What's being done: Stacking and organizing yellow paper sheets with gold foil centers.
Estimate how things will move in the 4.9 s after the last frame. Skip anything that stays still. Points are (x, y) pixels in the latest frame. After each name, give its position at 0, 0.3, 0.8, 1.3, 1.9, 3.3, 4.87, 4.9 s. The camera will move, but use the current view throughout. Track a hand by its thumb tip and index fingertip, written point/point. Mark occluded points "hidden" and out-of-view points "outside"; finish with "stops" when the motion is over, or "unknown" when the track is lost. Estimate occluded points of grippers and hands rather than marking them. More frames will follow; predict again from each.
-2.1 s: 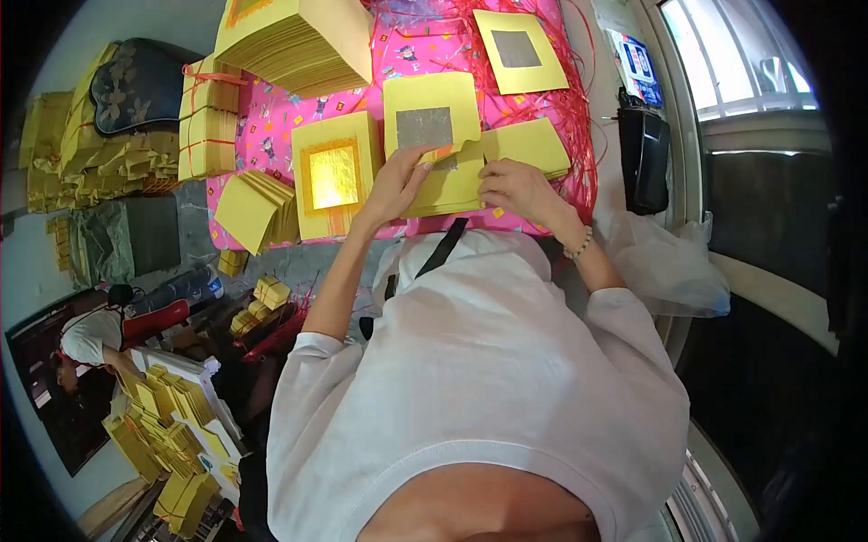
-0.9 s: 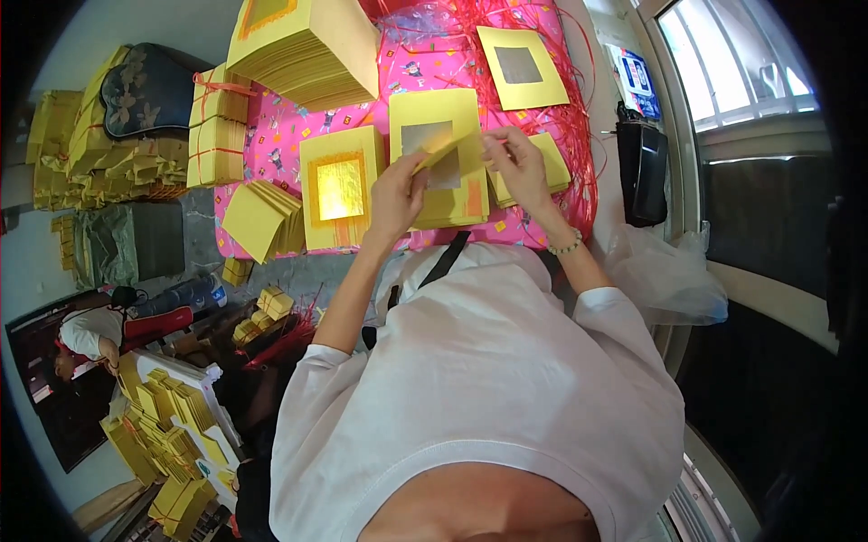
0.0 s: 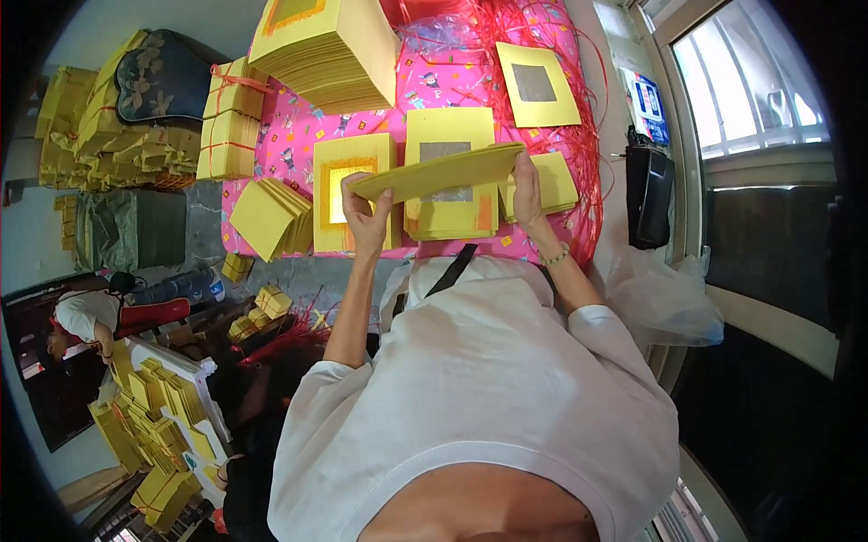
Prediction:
yellow paper sheets with silver foil: (439, 172) (440, 172) (444, 176) (449, 166) (483, 193) (473, 179) (478, 174) (479, 173)
left hand: (388, 190)/(368, 174) (390, 190)/(378, 174) (388, 190)/(384, 181) (392, 180)/(387, 166) (465, 191)/(472, 168) (466, 144)/(467, 135) (472, 149)/(468, 130) (473, 154)/(469, 133)
right hand: (519, 154)/(499, 141) (520, 158)/(503, 145) (516, 169)/(505, 155) (523, 162)/(511, 149) (476, 175)/(454, 168) (486, 171)/(477, 163) (487, 176)/(484, 158) (487, 176)/(485, 155)

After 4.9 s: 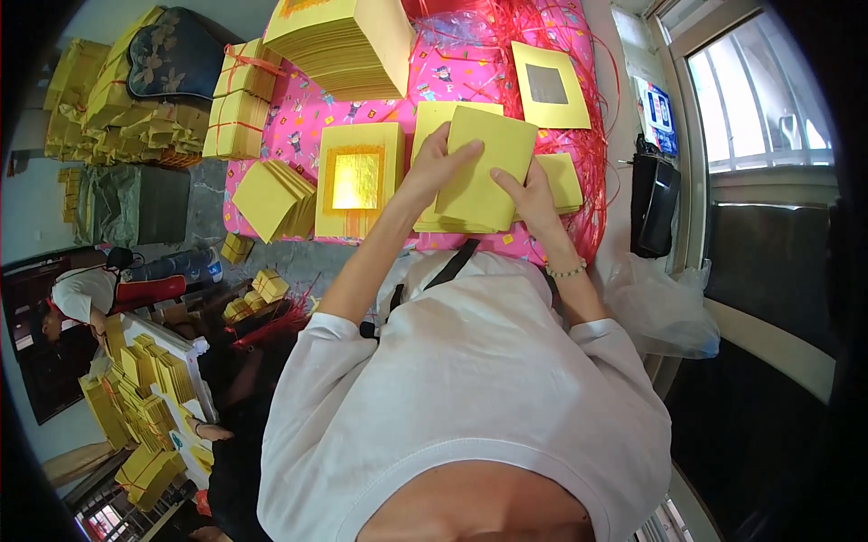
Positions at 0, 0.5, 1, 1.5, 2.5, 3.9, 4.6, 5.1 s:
left hand: (481, 149)/(479, 128) (467, 169)/(459, 139) (474, 166)/(468, 136) (474, 155)/(473, 135) (471, 134)/(473, 126) (461, 159)/(461, 138) (457, 149)/(458, 132) (481, 150)/(482, 137)
right hand: (493, 172)/(493, 151) (485, 177)/(491, 149) (493, 177)/(498, 152) (493, 176)/(499, 150) (497, 143)/(493, 128) (505, 172)/(496, 174) (497, 193)/(490, 196) (515, 195)/(508, 191)

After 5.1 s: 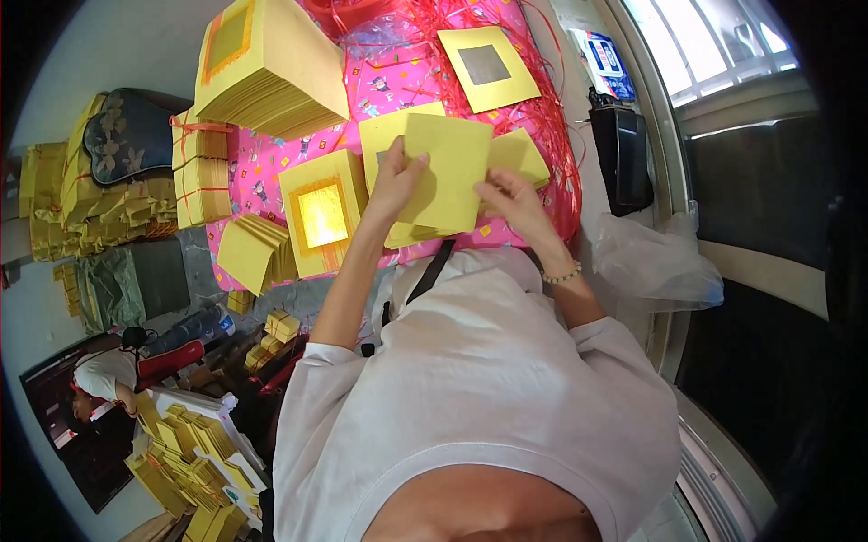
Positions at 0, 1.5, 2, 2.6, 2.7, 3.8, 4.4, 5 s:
yellow paper sheets with silver foil: (443, 173) (508, 169) (500, 164) stops
yellow paper sheets with silver foil: (380, 156) (380, 156) (380, 156) (406, 169) stops
left hand: (429, 154)/(427, 141) (491, 164)/(497, 138) (440, 211)/(434, 190) (438, 232)/(432, 214) (438, 232)/(432, 215) (430, 217)/(422, 210) (424, 220)/(416, 211) (422, 222)/(413, 213)
right hand: (475, 190)/(469, 186) (522, 190)/(540, 170) (481, 219)/(482, 197) (472, 213)/(473, 207) (471, 212)/(473, 206) (469, 221)/(474, 217) (471, 208)/(474, 189) (465, 231)/(468, 191)

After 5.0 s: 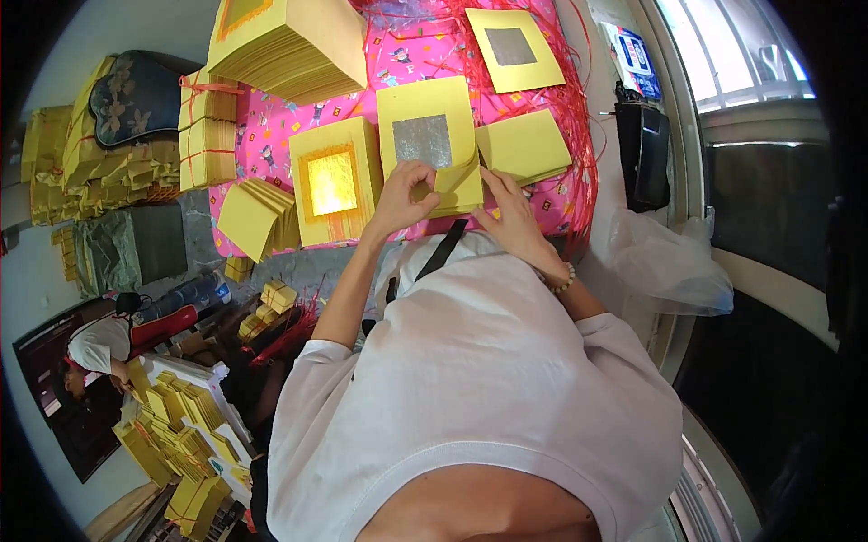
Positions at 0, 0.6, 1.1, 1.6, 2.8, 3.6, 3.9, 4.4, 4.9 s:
yellow paper sheets with silver foil: (426, 141) (425, 142) (425, 141) (422, 143) (423, 142) (425, 139) (422, 132) (408, 149) (411, 145)
left hand: (435, 197)/(426, 187) (435, 196)/(427, 187) (438, 198)/(432, 182) (441, 204)/(434, 187) (450, 205)/(439, 183) (434, 184)/(427, 168) (425, 184)/(423, 165) (367, 181)/(362, 174) (372, 182)/(356, 172)
right hand: (479, 210)/(485, 169) (483, 203)/(482, 168) (461, 175)/(462, 168) (454, 185)/(461, 156) (473, 173)/(456, 151) (461, 149)/(468, 113) (462, 139)/(463, 110) (471, 108)/(463, 82) (473, 119)/(465, 98)

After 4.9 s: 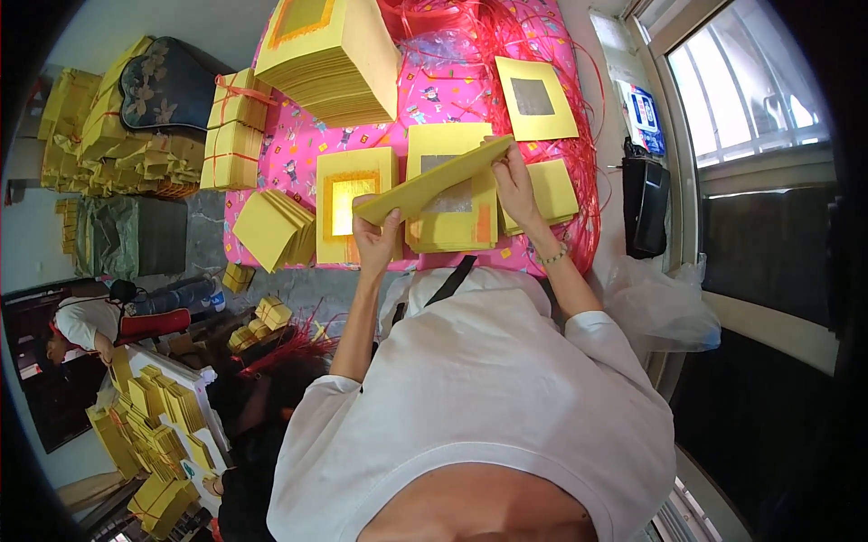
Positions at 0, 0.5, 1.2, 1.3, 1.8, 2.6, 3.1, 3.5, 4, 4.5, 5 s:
yellow paper sheets with silver foil: (437, 180) (439, 181) (467, 200) (471, 201) (466, 193) (471, 192) (476, 194) (475, 197) (468, 203) (465, 210) (463, 210)
left hand: (397, 209)/(382, 199) (398, 209)/(388, 201) (452, 208)/(450, 181) (457, 209)/(454, 181) (451, 189)/(449, 176) (460, 187)/(450, 157) (461, 191)/(444, 150) (458, 187)/(449, 156) (451, 186)/(450, 170) stops
right hand: (496, 162)/(490, 142) (499, 161)/(494, 146) (465, 192)/(452, 174) (468, 198)/(457, 175) (480, 190)/(477, 172) (484, 192)/(486, 165) (490, 194)/(488, 168) (492, 190)/(485, 173) (501, 168)/(492, 163) (501, 178)/(493, 179) (490, 209)/(482, 207)

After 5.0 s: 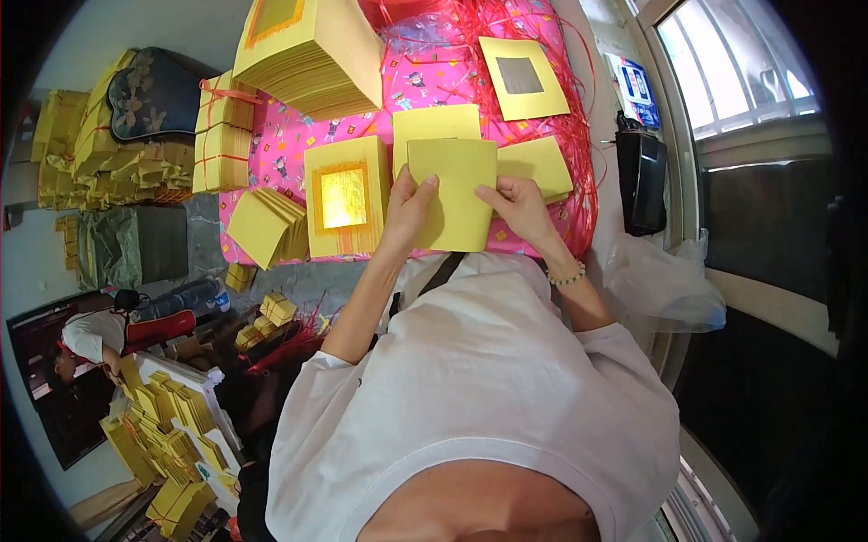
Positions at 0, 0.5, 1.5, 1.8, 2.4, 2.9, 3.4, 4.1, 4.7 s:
yellow paper sheets with silver foil: (452, 194) (454, 181) (526, 162) (530, 170) (532, 181) (527, 172) stops
yellow paper sheets with silver foil: (423, 125) (423, 125) (423, 125) (423, 125) (423, 125) (423, 125) (454, 158) stops
left hand: (436, 175)/(438, 155) (439, 163)/(434, 140) (506, 155)/(500, 136) (512, 162)/(511, 141) (510, 174)/(510, 152) (473, 213)/(470, 185) (457, 230)/(456, 200) (457, 225)/(452, 216) (458, 225)/(454, 216)
right hand: (479, 192)/(472, 190) (477, 204)/(470, 198) (550, 176)/(545, 173) (546, 188)/(545, 189) (542, 200)/(565, 201) (547, 190)/(573, 177) (491, 229)/(489, 211) (489, 211)/(493, 208) (490, 209)/(494, 208)

